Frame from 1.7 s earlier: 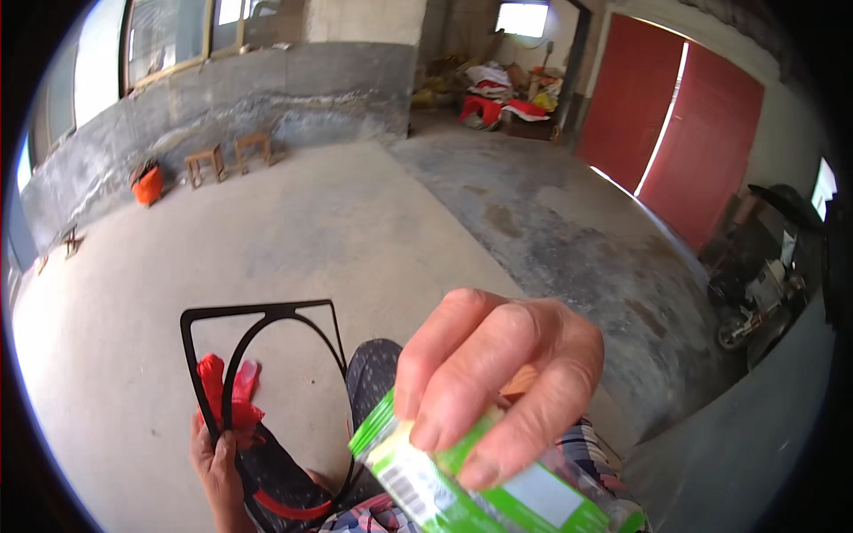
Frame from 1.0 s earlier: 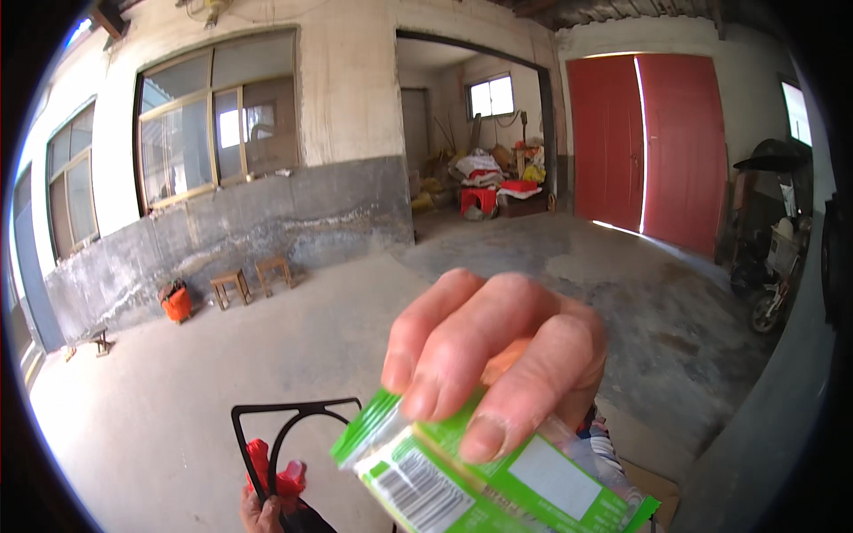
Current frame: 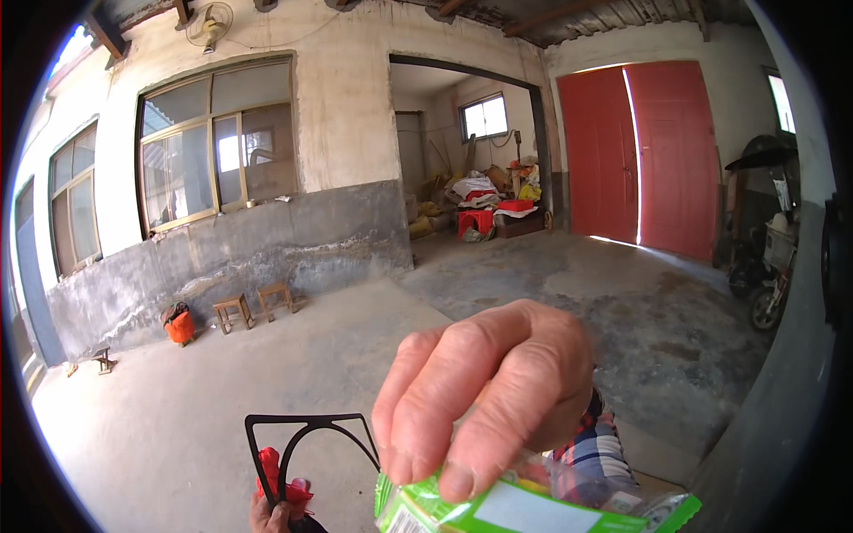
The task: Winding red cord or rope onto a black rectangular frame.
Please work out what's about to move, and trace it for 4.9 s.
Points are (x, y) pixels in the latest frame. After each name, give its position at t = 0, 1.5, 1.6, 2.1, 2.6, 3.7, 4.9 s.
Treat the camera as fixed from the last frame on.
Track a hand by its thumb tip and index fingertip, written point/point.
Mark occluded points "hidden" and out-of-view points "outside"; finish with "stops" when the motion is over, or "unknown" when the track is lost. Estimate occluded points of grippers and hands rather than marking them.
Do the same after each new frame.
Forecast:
green snack packet: (526, 512) (544, 521) (531, 502) (525, 488) (573, 493) (473, 510) (501, 499)
black rectangular frame with inner ring: (320, 480) (322, 480) (321, 485) (325, 503) (324, 501) (327, 507) (333, 499)
left hand: (283, 500)/(284, 484) (292, 506)/(286, 483) (290, 507)/(281, 481) (286, 511)/(291, 508) (285, 512)/(287, 502) (282, 511)/(291, 507) (294, 513)/(295, 492)
right hand: (488, 493)/(469, 484) outside outside outside/(454, 522) outside (426, 505)/(424, 492) (406, 497)/(386, 482)

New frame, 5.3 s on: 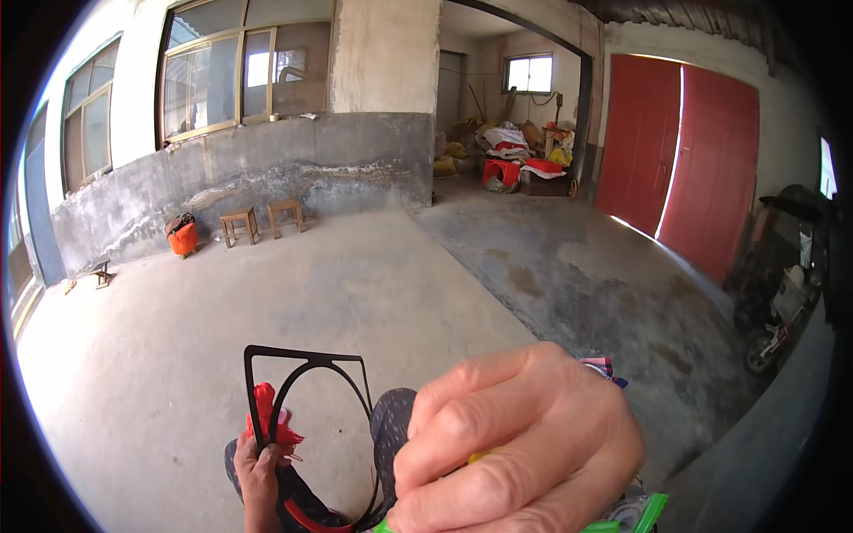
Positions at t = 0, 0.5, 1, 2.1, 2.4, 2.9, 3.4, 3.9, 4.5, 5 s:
green snack packet: (620, 517) (513, 505) (512, 356) (485, 277) (506, 349) (512, 423) hidden hidden hidden hidden
black rectangular frame with inner ring: (317, 442) (317, 445) (316, 448) (318, 447) (302, 437) (306, 435) (315, 429) (300, 434) (290, 434) (276, 440)
bundle of red cord: (271, 421) (265, 423) (267, 425) (267, 424) (244, 421) (251, 416) (274, 403) (267, 403) (343, 375) (373, 438)
left hand: (273, 451)/(277, 425) (269, 449)/(276, 442) (268, 452)/(274, 447) (267, 452)/(276, 449) (241, 444)/(245, 435) (245, 440)/(249, 431) (280, 442)/(290, 436) (281, 454)/(286, 442) (254, 454)/(259, 451) (233, 447)/(243, 453)
right hand: outside (445, 474)/(450, 463) (461, 373)/(450, 340) (475, 294)/(472, 286) (504, 357)/(500, 352) (513, 430)/(510, 424) (445, 382)/(437, 378) (281, 401)/(278, 376) (392, 329)/(339, 314) (363, 407)/(361, 407)

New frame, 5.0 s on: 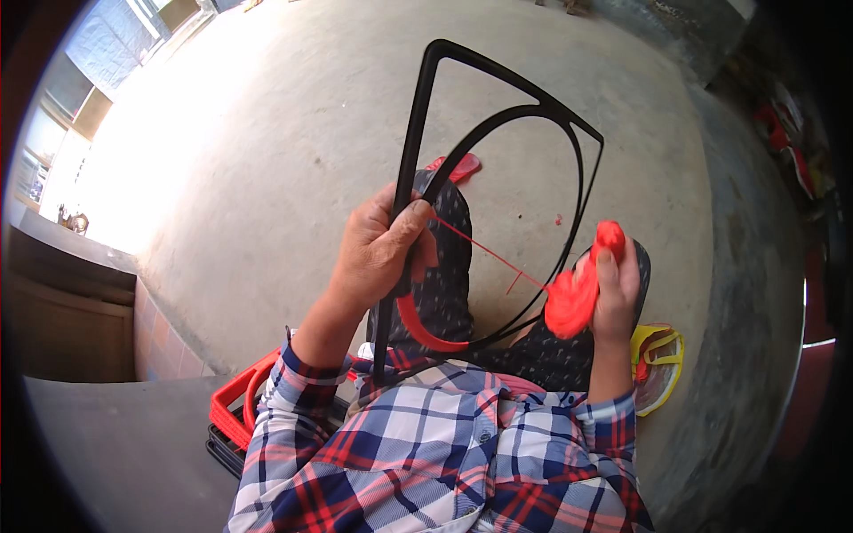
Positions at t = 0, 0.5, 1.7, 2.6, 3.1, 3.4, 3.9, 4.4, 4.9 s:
black rectangular frame with inner ring: (486, 220) (522, 234) (500, 233) (479, 221) (489, 225) (507, 233) (528, 239) (521, 235) (481, 222)
bundle of red cord: (581, 286) (493, 165) (460, 160) (644, 321) (574, 344) (603, 281) (508, 177) (587, 174) (561, 314)
left hand: (420, 200)/(425, 212) (483, 247)/(494, 226) (452, 238)/(459, 224) (424, 207)/(433, 207) (432, 193)/(436, 197) (473, 216)/(473, 226) (486, 250)/(502, 219) (477, 242)/(480, 233) (437, 200)/(439, 206)
right hand: (603, 249)/(595, 242) (554, 182)/(536, 141) (668, 333)/(615, 226) (722, 300)/(654, 271) (608, 331)/(568, 289) (631, 258)/(613, 235) (573, 208)/(560, 179) (652, 210)/(660, 149) (597, 301)/(567, 261)

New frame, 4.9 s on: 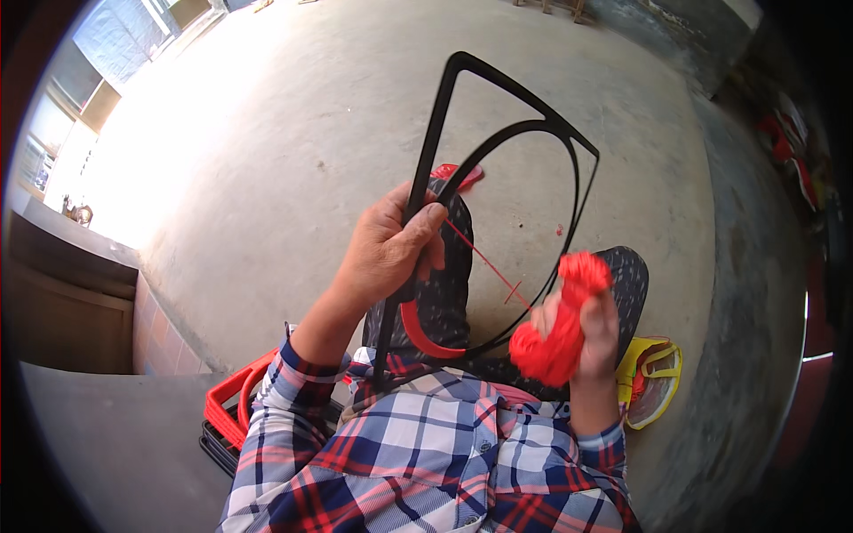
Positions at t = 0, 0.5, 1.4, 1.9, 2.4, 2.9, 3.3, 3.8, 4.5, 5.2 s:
black rectangular frame with inner ring: (482, 229) (523, 247) (494, 233) (517, 241) (524, 248) (522, 245) (498, 241) (471, 228) (515, 241) (454, 228)
bundle of red cord: (560, 322) (514, 178) (576, 335) (529, 233) (521, 175) (620, 242) (580, 351) (610, 288) (503, 161) (732, 378)
left hand: (439, 206)/(441, 213) (489, 248)/(505, 222) (460, 207)/(465, 206) (484, 234)/(481, 233) (486, 251)/(511, 223) (495, 237)/(486, 229) (466, 207)/(466, 212) (418, 194)/(421, 215) (474, 236)/(492, 211) (397, 201)/(407, 200)
right hand: (596, 310)/(567, 270) (567, 198)/(549, 159) (623, 365)/(569, 292) (557, 200)/(550, 184) (550, 214)/(587, 164) (637, 285)/(640, 227) (635, 415)/(600, 334) (642, 253)/(631, 249) (565, 208)/(580, 173) (763, 342)/(740, 346)

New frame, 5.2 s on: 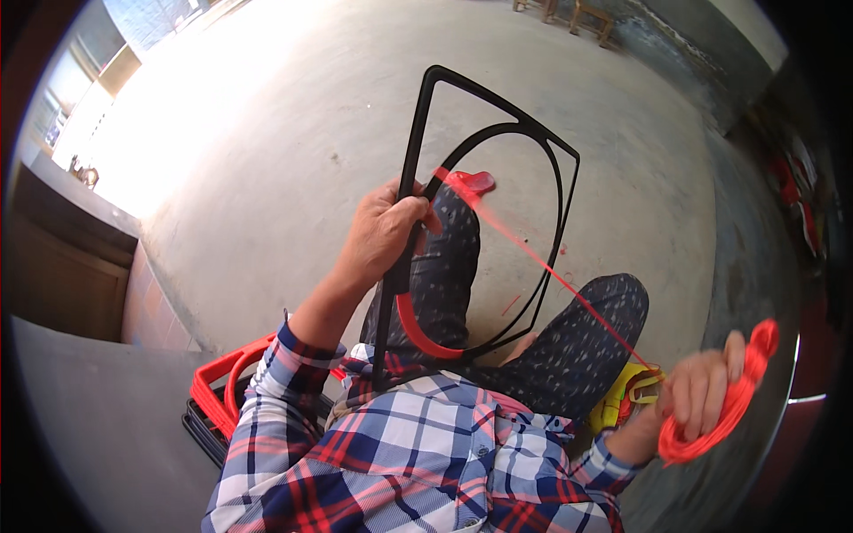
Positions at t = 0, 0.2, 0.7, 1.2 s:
black rectangular frame with inner ring: (473, 233) (450, 233) (521, 244) (546, 258)
bundle of red cord: (722, 404) (691, 419) (544, 234) (552, 189)
left hand: (421, 199)/(430, 200) (404, 192)/(412, 198) (489, 237)/(490, 225) (516, 264)/(532, 243)
right hand: (755, 373)/(733, 374) (726, 405)/(699, 393) (558, 217)/(552, 211) (547, 216)/(588, 177)

